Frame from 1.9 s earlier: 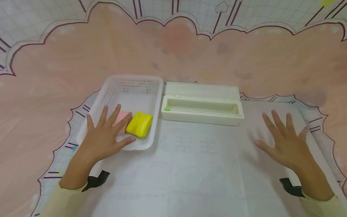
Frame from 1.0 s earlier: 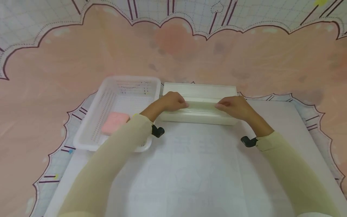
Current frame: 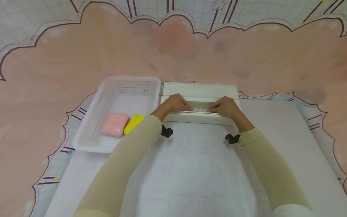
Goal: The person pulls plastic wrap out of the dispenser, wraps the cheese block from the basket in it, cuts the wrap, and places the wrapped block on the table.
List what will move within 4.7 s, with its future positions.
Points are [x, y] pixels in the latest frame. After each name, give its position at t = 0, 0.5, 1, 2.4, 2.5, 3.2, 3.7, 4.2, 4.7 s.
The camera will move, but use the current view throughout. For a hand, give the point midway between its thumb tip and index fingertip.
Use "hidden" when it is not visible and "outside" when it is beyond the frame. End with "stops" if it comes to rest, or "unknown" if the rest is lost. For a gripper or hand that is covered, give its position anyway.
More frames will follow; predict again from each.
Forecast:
clear plastic wrap sheet: [201, 109] [201, 108] [201, 108] [202, 108] [202, 108] [205, 106] [207, 107] [209, 107] [212, 116]
left hand: [187, 109] [187, 110] [188, 108] [179, 109] [179, 110] [179, 108] [178, 108] [178, 109] [172, 120]
right hand: [205, 110] [206, 108] [208, 108] [217, 112] [217, 113] [226, 109] [230, 109] [235, 109] [247, 121]

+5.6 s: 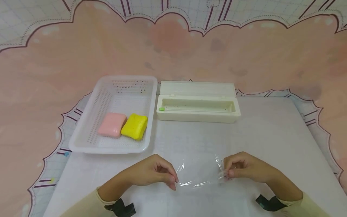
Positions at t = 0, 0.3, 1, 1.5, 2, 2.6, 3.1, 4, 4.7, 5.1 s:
yellow cheese block: [134, 127] [134, 127] [134, 127] [134, 127] [134, 127] [134, 127] [134, 127] [134, 127] [132, 124] [129, 121]
clear plastic wrap sheet: [199, 157] [198, 150] [197, 149] [197, 154] [196, 154] [195, 158] stops
left hand: [172, 182] [172, 180] [168, 167] [166, 168] [172, 162] [167, 170] [137, 116] [139, 119] [131, 116] [120, 111]
right hand: [224, 176] [219, 176] [219, 171] [223, 162] [213, 159] [214, 163] [214, 163] unknown

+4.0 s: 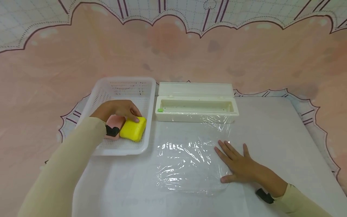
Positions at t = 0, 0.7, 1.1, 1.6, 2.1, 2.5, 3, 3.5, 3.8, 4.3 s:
yellow cheese block: [133, 128] [130, 125] [127, 122] [138, 124] [178, 139] [191, 145] [194, 152] stops
left hand: [137, 121] [130, 117] [119, 113] [123, 118] [162, 134] [178, 141] [182, 145] [182, 147] [182, 152] [182, 152]

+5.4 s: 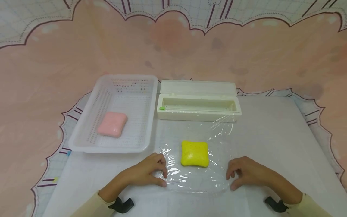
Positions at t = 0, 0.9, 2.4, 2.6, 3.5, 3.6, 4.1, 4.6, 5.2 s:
clear plastic wrap sheet: [196, 157] [196, 157] [197, 156] [196, 156] [196, 154] [196, 154] [196, 153] [196, 150] [195, 149]
left hand: [163, 182] [160, 185] [161, 179] [161, 177] [161, 172] [160, 171] [160, 169] [163, 161] [161, 151]
right hand: [225, 184] [225, 182] [223, 181] [223, 180] [215, 190] [215, 190] [216, 182] [218, 170] [218, 157]

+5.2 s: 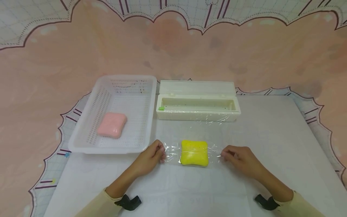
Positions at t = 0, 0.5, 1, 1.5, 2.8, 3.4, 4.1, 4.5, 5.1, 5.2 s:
yellow cheese block: [194, 154] [194, 154] [194, 154] [194, 153] [196, 136] [195, 128] [194, 127] [195, 126] [191, 126] [191, 126]
clear plastic wrap sheet: [195, 148] [195, 147] [195, 148] [195, 147] [197, 134] [196, 127] [195, 125] [195, 125] [183, 126] [183, 126]
left hand: [161, 151] [161, 151] [165, 145] [187, 159] [185, 135] [183, 124] [183, 124] [176, 123] [157, 110] [158, 108]
right hand: [218, 157] [217, 157] [218, 148] [196, 159] [196, 137] [197, 123] [198, 123] [201, 119] [167, 108] [162, 107]

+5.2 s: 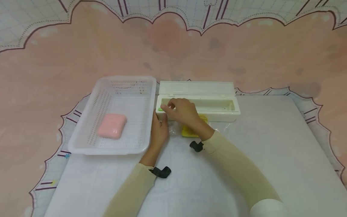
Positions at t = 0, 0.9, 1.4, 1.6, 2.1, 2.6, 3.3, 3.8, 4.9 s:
small green cutter slider: [160, 109] [161, 109] [163, 110] [163, 110] [165, 110] [166, 110] [172, 110] [183, 110] [207, 110]
right hand: [162, 107] [160, 110] [163, 109] [163, 109] [164, 108] [165, 108] [171, 108] [181, 109] [208, 106]

